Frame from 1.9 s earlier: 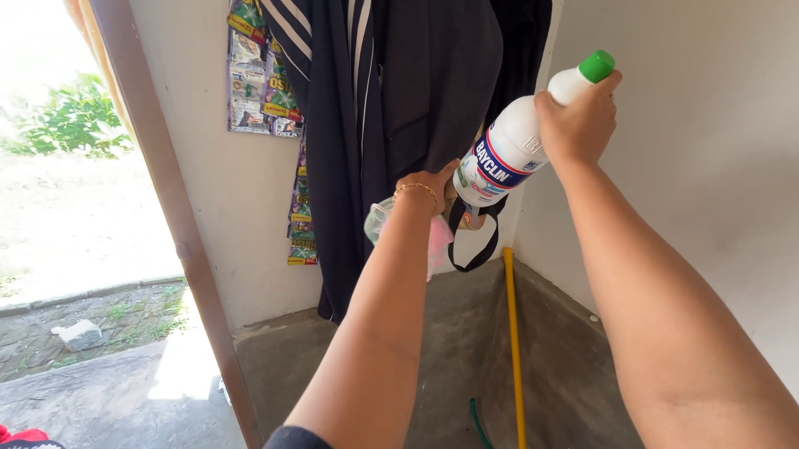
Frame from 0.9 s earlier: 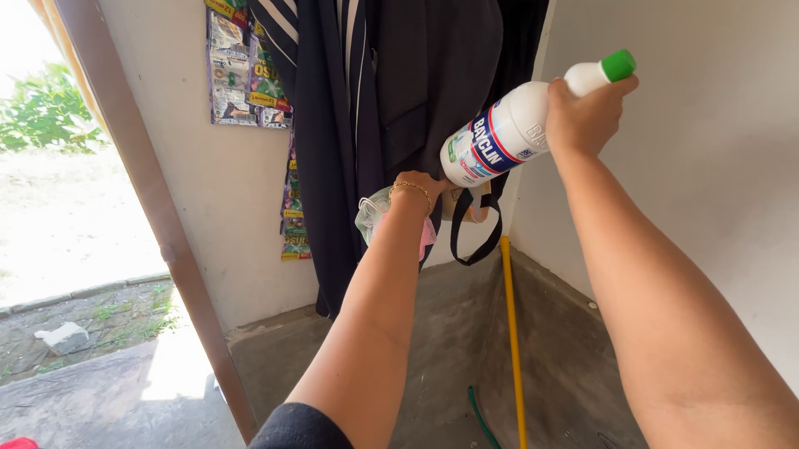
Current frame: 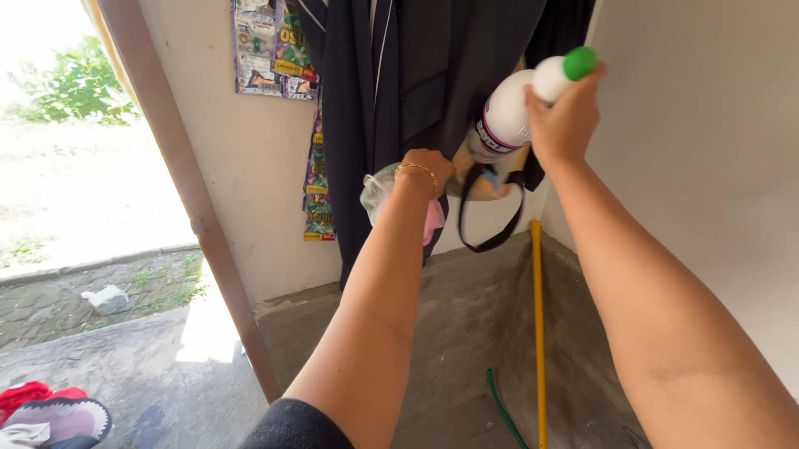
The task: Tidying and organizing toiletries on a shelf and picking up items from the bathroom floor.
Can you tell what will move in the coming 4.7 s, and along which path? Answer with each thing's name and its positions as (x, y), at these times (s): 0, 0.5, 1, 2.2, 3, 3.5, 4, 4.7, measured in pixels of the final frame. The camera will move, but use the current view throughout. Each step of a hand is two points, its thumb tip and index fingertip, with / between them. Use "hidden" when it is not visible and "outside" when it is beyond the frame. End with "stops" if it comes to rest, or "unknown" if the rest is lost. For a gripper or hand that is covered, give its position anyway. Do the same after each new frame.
white bleach bottle with green cap: (522, 107) (508, 123) (526, 143) (526, 143) hidden hidden hidden hidden
pink and green mesh bath puff: (424, 215) (420, 228) (444, 223) outside hidden hidden hidden hidden
left hand: (433, 184)/(439, 178) (428, 191)/(445, 179) (458, 180)/(478, 145) (757, 334)/(777, 340) unknown
right hand: (533, 86)/(592, 61) (507, 119)/(544, 88) (544, 130)/(620, 105) outside unknown

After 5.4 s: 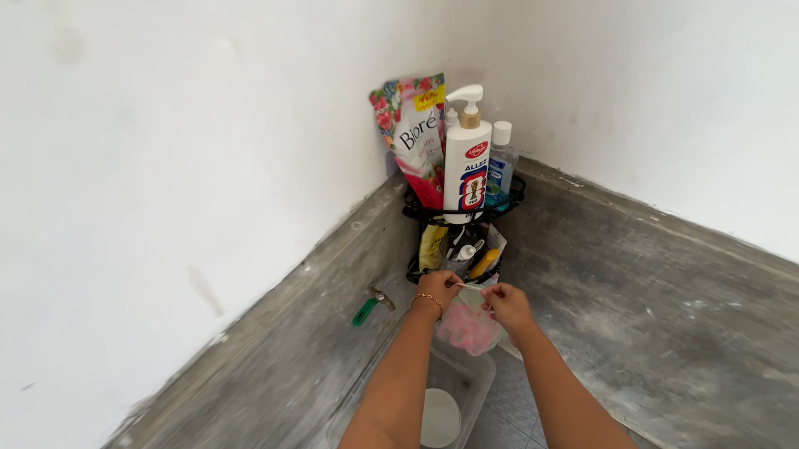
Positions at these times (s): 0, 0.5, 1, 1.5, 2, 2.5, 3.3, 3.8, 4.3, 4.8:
pink and green mesh bath puff: (469, 324) (470, 286) (468, 290) (463, 293) (463, 293) (463, 293) hidden hidden hidden hidden
left hand: (459, 288)/(460, 285) (458, 251)/(457, 251) (460, 247)/(456, 252) (440, 243)/(435, 247) (370, 259)/(385, 270) (202, 413)/(240, 419) unknown
right hand: (483, 293)/(480, 297) (480, 256)/(477, 257) (478, 247)/(476, 251) (488, 261)/(487, 261) (482, 272)/(465, 283) (367, 374)/(355, 387) outside outside outside outside

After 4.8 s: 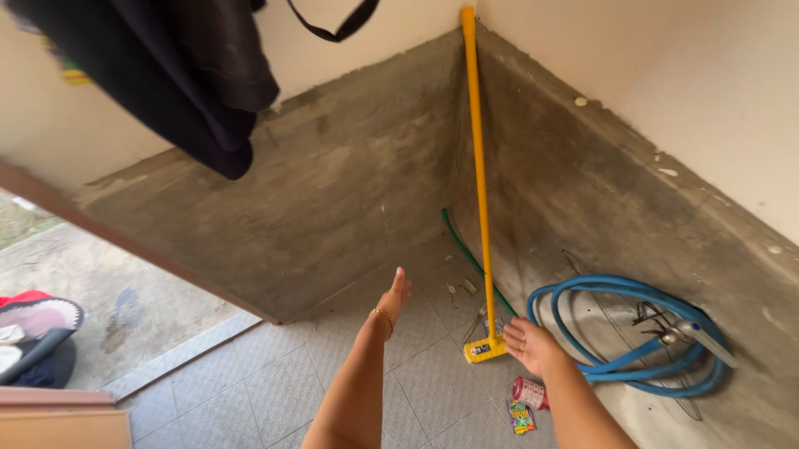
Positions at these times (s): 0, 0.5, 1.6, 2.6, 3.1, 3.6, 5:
red pump bottle: (529, 393) (529, 393) (529, 393) (529, 393) (530, 398) (514, 378) (543, 334)
metal fork: (473, 328) (473, 328) (474, 326) (469, 325) (485, 316) (460, 318) (442, 246)
silver foil sachet: (497, 327) (497, 327) (497, 327) (497, 327) (497, 327) (473, 328) (446, 274)
green, purple and yellow sachet: (521, 417) (521, 417) (512, 420) (507, 434) (537, 440) (518, 421) (558, 391)
left hand: (401, 271)/(410, 283) (428, 285)/(433, 295) (461, 349)/(467, 352) (467, 331)/(459, 334) (484, 338)/(476, 334) (462, 337)/(454, 337) (437, 269)/(432, 274)
right hand: (518, 319)/(511, 319) (527, 336)/(521, 337) (511, 427)/(515, 427) (503, 436)/(526, 441) (565, 433)/(550, 435) (524, 390)/(535, 403) (554, 323)/(582, 336)

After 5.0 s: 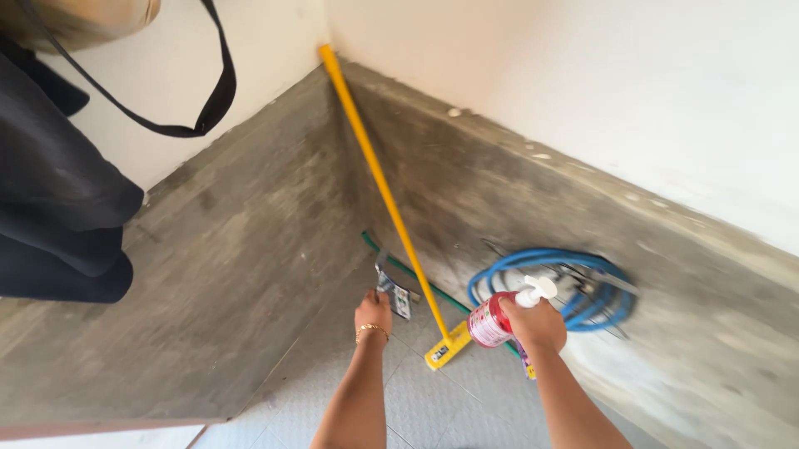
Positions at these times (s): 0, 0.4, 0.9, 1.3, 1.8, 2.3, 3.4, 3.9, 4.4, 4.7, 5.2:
red pump bottle: (499, 318) (644, 426) outside outside hidden hidden hidden hidden hidden hidden hidden
metal fork: (380, 268) (537, 328) outside outside outside hidden hidden hidden hidden hidden hidden
silver foil sachet: (396, 296) (522, 372) outside outside outside outside hidden hidden hidden hidden hidden
green, purple and yellow sachet: (527, 362) outside outside outside hidden hidden hidden hidden hidden hidden hidden
left hand: (383, 292)/(379, 297) (515, 352)/(506, 349) outside outside outside outside unknown
right hand: (502, 302)/(526, 303) (642, 396)/(671, 402) outside outside unknown

